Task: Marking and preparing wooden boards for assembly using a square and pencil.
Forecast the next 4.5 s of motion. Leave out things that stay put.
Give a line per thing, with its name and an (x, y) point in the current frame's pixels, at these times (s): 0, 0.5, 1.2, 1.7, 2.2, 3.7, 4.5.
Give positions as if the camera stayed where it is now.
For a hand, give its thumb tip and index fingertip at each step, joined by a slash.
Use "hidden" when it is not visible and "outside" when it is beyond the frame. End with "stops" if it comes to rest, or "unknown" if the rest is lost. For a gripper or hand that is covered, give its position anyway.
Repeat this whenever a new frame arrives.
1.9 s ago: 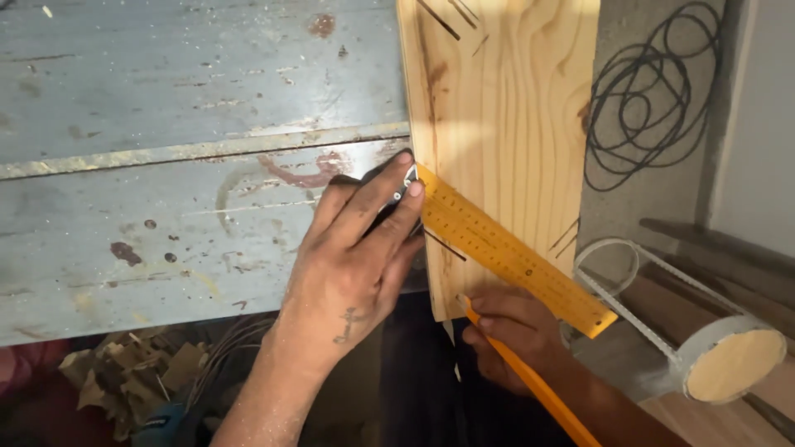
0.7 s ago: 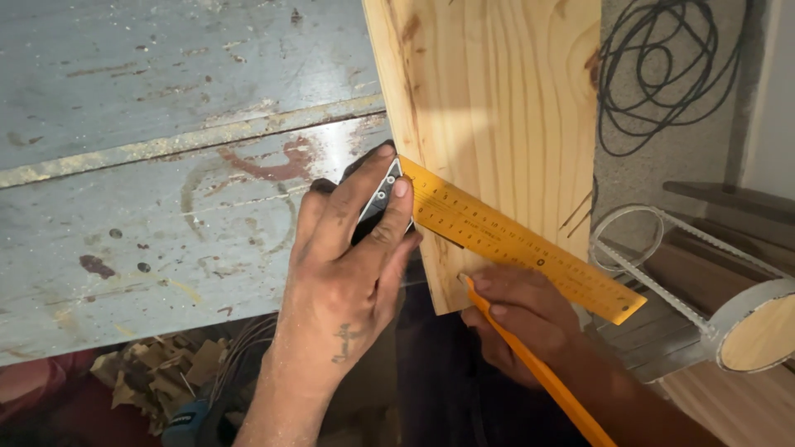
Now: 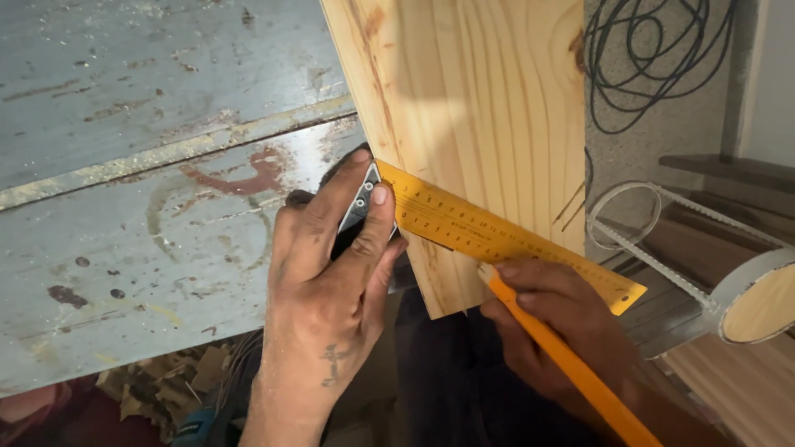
yellow try square: (472, 231) (469, 227) (456, 197) (454, 190) (449, 192) (158, 374) hidden
orange carpenter pencil: (566, 358) (541, 354) (532, 353) (582, 336) (581, 338) (738, 436) hidden
pine board with pencil marks: (478, 130) (478, 130) (478, 130) (478, 130) (478, 130) (452, 16) outside
left hand: (398, 234)/(383, 186) (396, 236)/(385, 183) (385, 216)/(344, 172) (405, 209)/(380, 174) (406, 207)/(378, 174) (221, 353)/(132, 382) (415, 436)/outside
right hand: (492, 313)/(524, 303) (485, 309)/(508, 296) (469, 314)/(501, 303) (500, 286)/(528, 290) (488, 285)/(523, 297) (559, 283)/(559, 234) (783, 297)/(775, 223)

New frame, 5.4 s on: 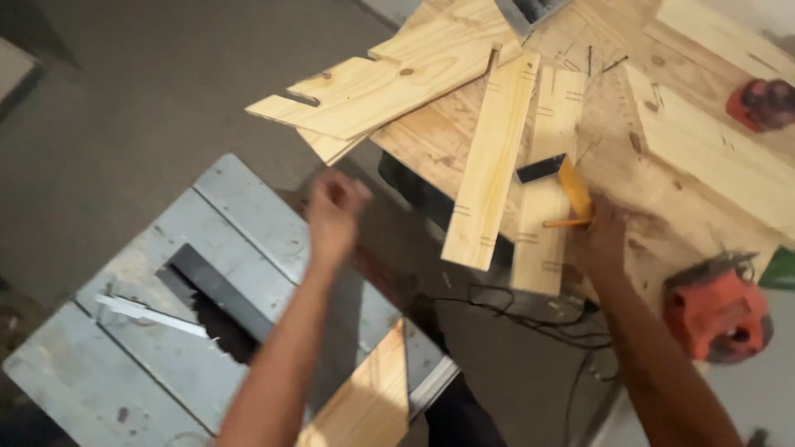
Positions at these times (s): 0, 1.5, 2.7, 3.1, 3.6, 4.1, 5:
yellow try square: (570, 183) hidden (547, 299) (547, 299) (547, 299) (547, 299) hidden
orange carpenter pencil: (568, 222) hidden (574, 255) (574, 255) (574, 255) hidden hidden
pine board with angled slots: (397, 77) (478, 429) outside outside outside outside (354, 446)
left hand: (364, 186)/(350, 187) outside outside outside outside outside outside
right hand: (571, 216)/(589, 194) outside/(487, 410) outside outside outside (448, 386)/(371, 370) (448, 310)/(410, 301)

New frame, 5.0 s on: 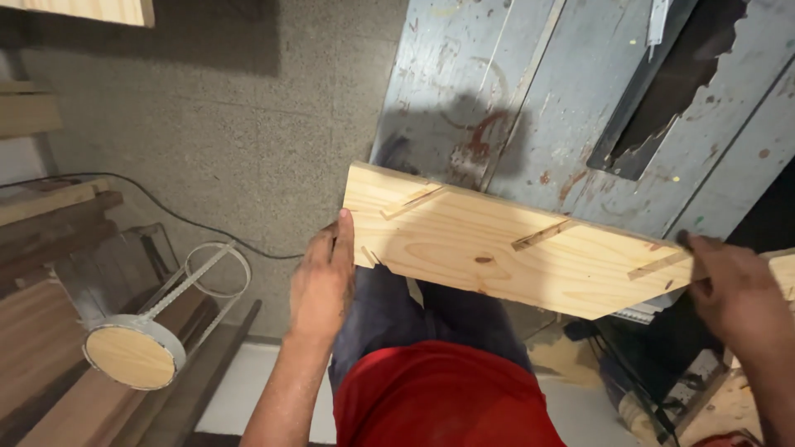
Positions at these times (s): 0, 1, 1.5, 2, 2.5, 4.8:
pine board with angled slots: (503, 252) (511, 250) (506, 252) (534, 252) (542, 254) (519, 246)
left hand: (338, 260)/(342, 215) (333, 257)/(344, 208) (377, 265)/(341, 197) (396, 196)/(410, 171) (393, 202)/(410, 183) (357, 177)/(381, 160)
right hand: (698, 283)/(689, 238) (719, 268)/(697, 249) (723, 269)/(694, 249) (725, 266)/(711, 246) (722, 282)/(709, 252) (714, 255)/(698, 248)

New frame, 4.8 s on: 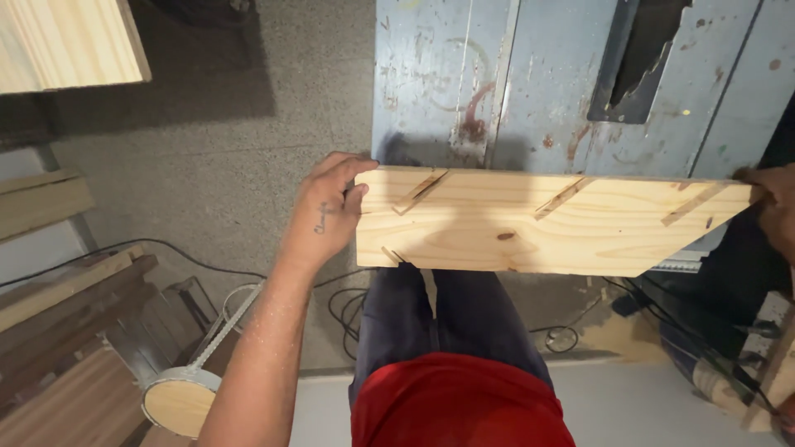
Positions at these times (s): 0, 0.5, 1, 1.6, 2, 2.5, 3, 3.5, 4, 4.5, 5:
pine board with angled slots: (534, 223) (534, 224) (536, 228) (538, 226) (533, 224) (541, 214) (538, 212) (667, 241) (629, 227) (594, 221) (591, 217)
left hand: (359, 187)/(377, 166) (366, 189)/(379, 171) (359, 192)/(376, 180) (364, 188)/(380, 174) (368, 184)/(372, 159) (377, 184)/(373, 163) (349, 179)/(337, 188) (562, 290)/(627, 229) (546, 277)/(622, 225) (555, 272)/(645, 227) (553, 265)/(644, 226)

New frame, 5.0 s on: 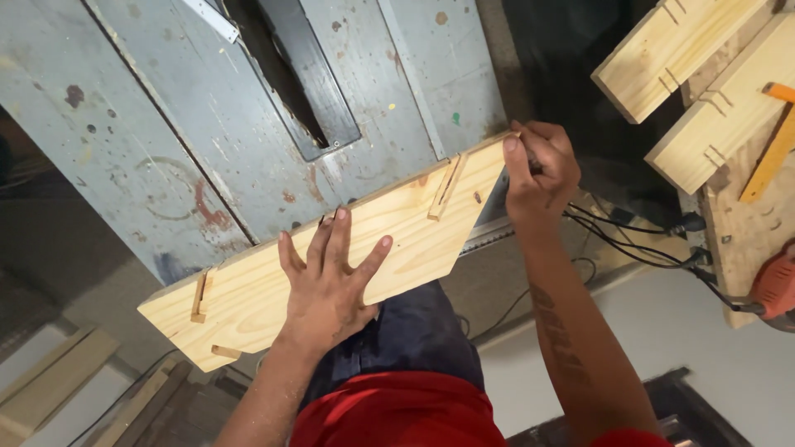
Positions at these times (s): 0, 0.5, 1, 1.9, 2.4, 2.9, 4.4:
pine board with angled slots: (338, 255) (340, 252) (344, 252) (417, 232) (414, 235) (411, 237) (333, 262)
left hand: (363, 295)/(392, 239) (369, 293)/(393, 244) (380, 288)/(400, 252) (404, 308)/(397, 236) (402, 310)/(390, 238) (402, 309)/(393, 241) (164, 338)/(103, 329)
right hand: (507, 139)/(508, 127) (508, 139)/(511, 128) (510, 138)/(510, 123) (524, 134)/(518, 135) (526, 136)/(517, 134) (525, 139)/(517, 137) (466, 246)/(473, 228)

